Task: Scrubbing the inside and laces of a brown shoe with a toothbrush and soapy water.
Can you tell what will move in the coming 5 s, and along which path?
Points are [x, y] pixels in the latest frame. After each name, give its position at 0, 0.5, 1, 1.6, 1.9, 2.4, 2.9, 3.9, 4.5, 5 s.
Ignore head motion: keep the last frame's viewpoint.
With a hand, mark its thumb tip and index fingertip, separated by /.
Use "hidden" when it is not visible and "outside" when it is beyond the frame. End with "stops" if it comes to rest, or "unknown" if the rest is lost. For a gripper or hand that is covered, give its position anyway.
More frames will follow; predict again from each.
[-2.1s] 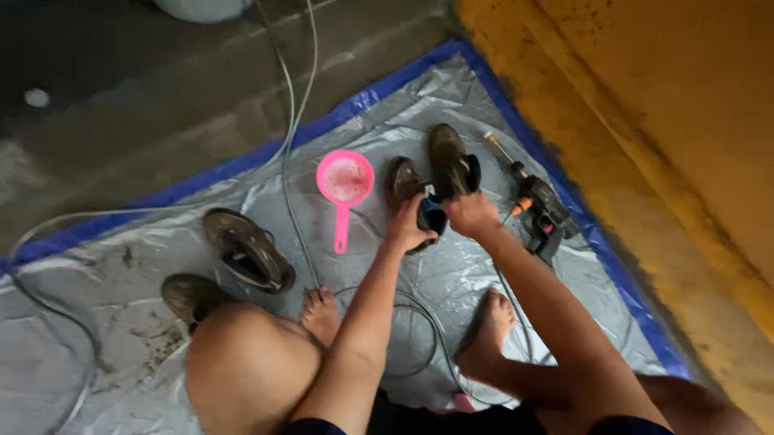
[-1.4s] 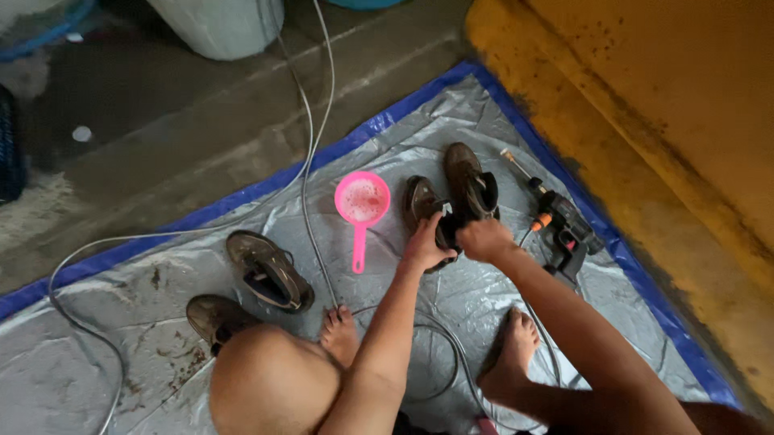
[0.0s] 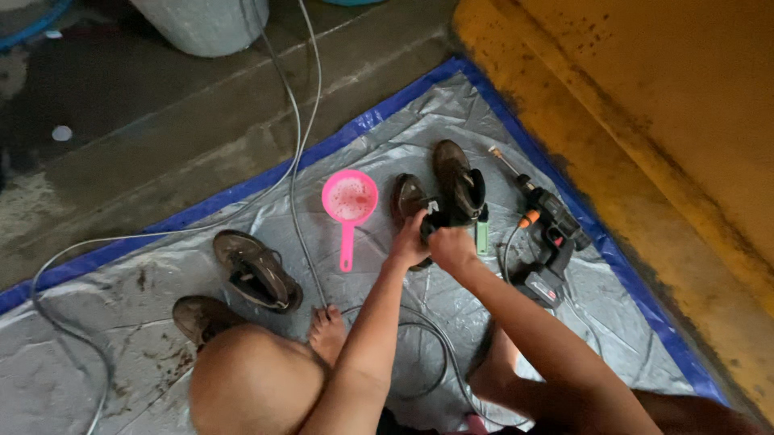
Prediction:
blue toothbrush: hidden hidden hidden [435, 228] [433, 223] [432, 231] [434, 233] [440, 236] [437, 237] [453, 232]
right hand: [431, 249]/[437, 254] [430, 235]/[431, 242] [432, 241]/[434, 246] [431, 248]/[437, 256] [436, 238]/[438, 247] [440, 247]/[445, 255] [442, 242]/[446, 248] [439, 240]/[451, 249] [434, 245]/[447, 245] [464, 232]/[469, 230]

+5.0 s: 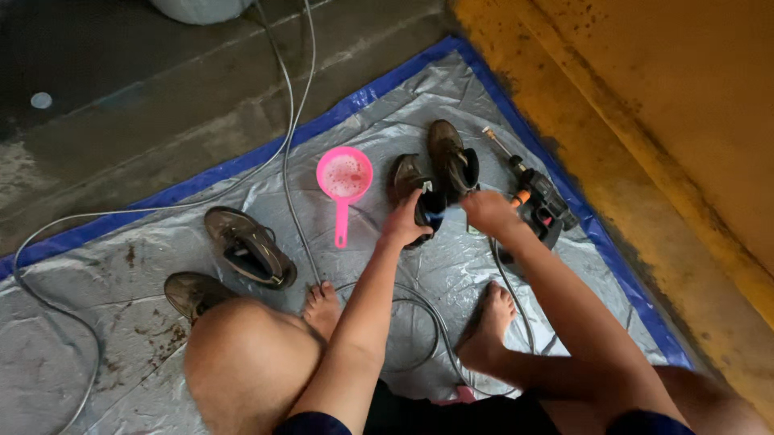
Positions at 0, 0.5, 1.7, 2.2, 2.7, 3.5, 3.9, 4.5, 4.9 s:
blue toothbrush: [445, 211] [436, 201] [442, 198] [441, 218] [434, 211] [417, 214] [410, 222] [420, 225] [418, 214]
left hand: [440, 235]/[425, 188] [449, 232]/[435, 183] [447, 235]/[437, 183] [438, 235]/[425, 184] [429, 236]/[415, 187] [424, 238]/[409, 190] [405, 215]/[404, 192] [410, 210]/[397, 198] [411, 211]/[400, 196]
right hand: [456, 212]/[461, 210] [439, 192]/[443, 201] [444, 200]/[455, 206] [456, 215]/[460, 222] [447, 208]/[462, 209] [428, 219]/[436, 222] [424, 240]/[427, 239] [428, 236]/[429, 232] [421, 211]/[428, 216]

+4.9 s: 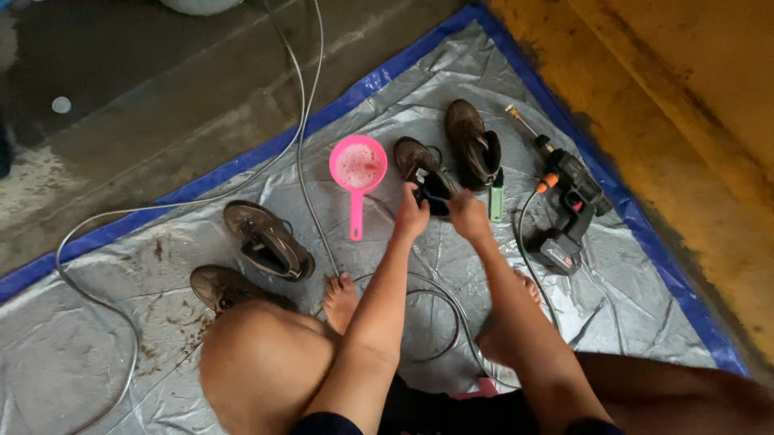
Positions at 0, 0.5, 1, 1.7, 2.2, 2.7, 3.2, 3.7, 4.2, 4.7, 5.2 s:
blue toothbrush: [439, 199] [439, 202] [440, 203] [445, 210] [439, 205] [444, 206] [440, 211] [448, 197] [451, 203] [455, 206] [456, 191]
left hand: [432, 197]/[420, 181] [428, 207]/[414, 191] [431, 205]/[416, 190] [435, 207]/[418, 188] [436, 211]/[418, 189] [440, 206]/[421, 188] [443, 205]/[426, 183] [460, 208]/[442, 191] [462, 211]/[437, 194] [451, 221]/[448, 171] [458, 217]/[461, 163]
right hand: [442, 197]/[450, 202] [442, 208]/[445, 201] [443, 206]/[445, 204] [458, 213]/[451, 207] [446, 206]/[440, 204] [452, 213]/[448, 209] [440, 214]/[445, 212] [460, 199]/[456, 197] [464, 201]/[463, 203] [459, 208]/[456, 203] [458, 189]/[468, 195]

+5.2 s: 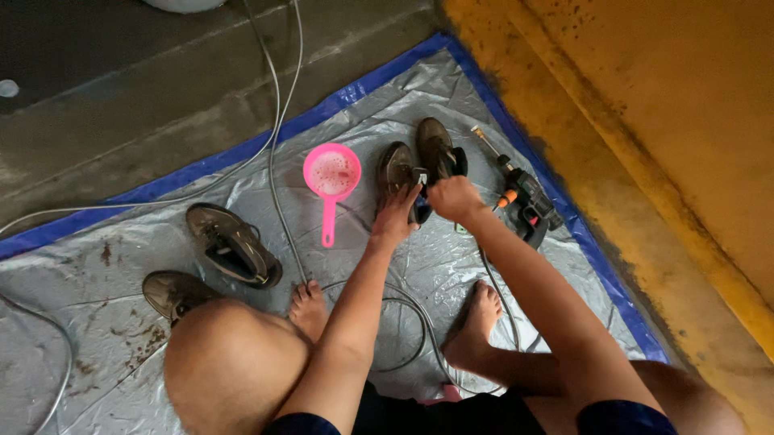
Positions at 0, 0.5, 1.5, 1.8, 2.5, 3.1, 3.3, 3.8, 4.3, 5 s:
brown shoe: [403, 184] [403, 183] [405, 184] [404, 183] [403, 185] [400, 183] [401, 184] [392, 188] stops
blue toothbrush: [424, 203] [425, 208] [431, 198] [433, 198] [434, 209] [431, 207] [439, 193] [398, 209] [395, 223] [392, 217]
left hand: [426, 229]/[429, 177] [426, 231]/[431, 178] [426, 230]/[432, 180] [426, 230]/[431, 181] [425, 230]/[429, 178] [418, 231]/[418, 175] [418, 230]/[414, 176] [400, 225]/[388, 175] [395, 224]/[380, 174] [394, 226]/[378, 178]
right hand: [426, 202]/[435, 208] [430, 203]/[444, 206] [440, 206]/[449, 208] [445, 202]/[452, 206] [446, 212]/[450, 209] [442, 210]/[447, 208] [447, 200]/[457, 202] [425, 221]/[420, 224] [413, 242]/[404, 240] [406, 231]/[401, 226]

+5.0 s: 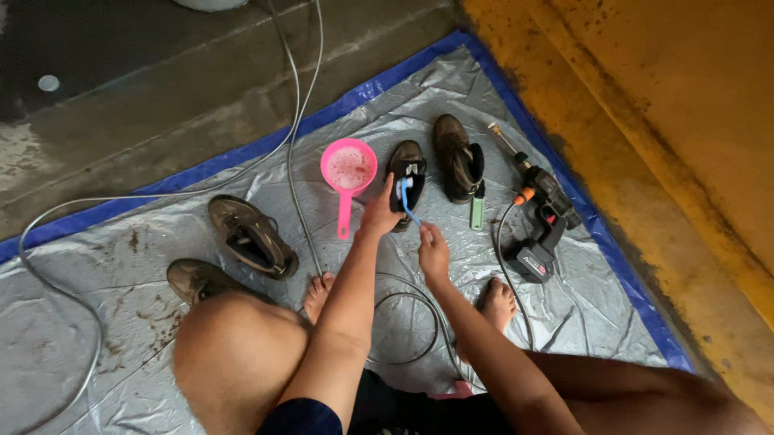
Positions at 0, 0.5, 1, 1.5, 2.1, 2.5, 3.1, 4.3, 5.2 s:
blue toothbrush: [410, 210] [387, 174] [365, 174] [402, 210] [401, 194] [400, 195] [402, 196] [443, 192] [446, 181]
left hand: [412, 219]/[396, 172] [413, 184]/[412, 170] [408, 195]/[405, 178] [395, 191]/[391, 172] [392, 189]/[386, 174] [393, 188]/[387, 176] [386, 181]/[384, 178] [445, 218]/[434, 172] [439, 219]/[433, 173]
right hand: [424, 224]/[418, 219] [398, 187]/[405, 182] [373, 171]/[385, 188] [417, 234]/[414, 226] [411, 212]/[412, 205] [411, 216]/[411, 207] [416, 212]/[415, 203] [457, 195]/[460, 200] [458, 180]/[462, 187]

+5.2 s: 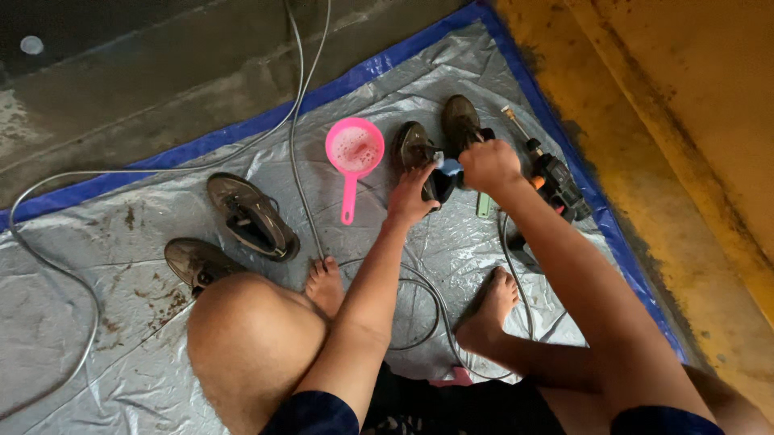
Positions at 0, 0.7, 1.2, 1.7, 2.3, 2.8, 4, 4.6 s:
blue toothbrush: [455, 167] [439, 172] [442, 168] [463, 148] [438, 167] [439, 164] [435, 178] [423, 161]
left hand: [446, 206]/[441, 157] [447, 206]/[439, 155] [448, 206]/[440, 155] [439, 204]/[430, 156] [437, 206]/[429, 159] [436, 206]/[429, 159] [435, 205]/[418, 157] [431, 207]/[420, 161]
right hand: [467, 167]/[471, 174] [455, 174]/[455, 178] [459, 170]/[459, 179] [480, 166]/[478, 164] [447, 184]/[444, 185] [448, 183]/[445, 185] [447, 200]/[441, 191] [433, 179]/[428, 175]

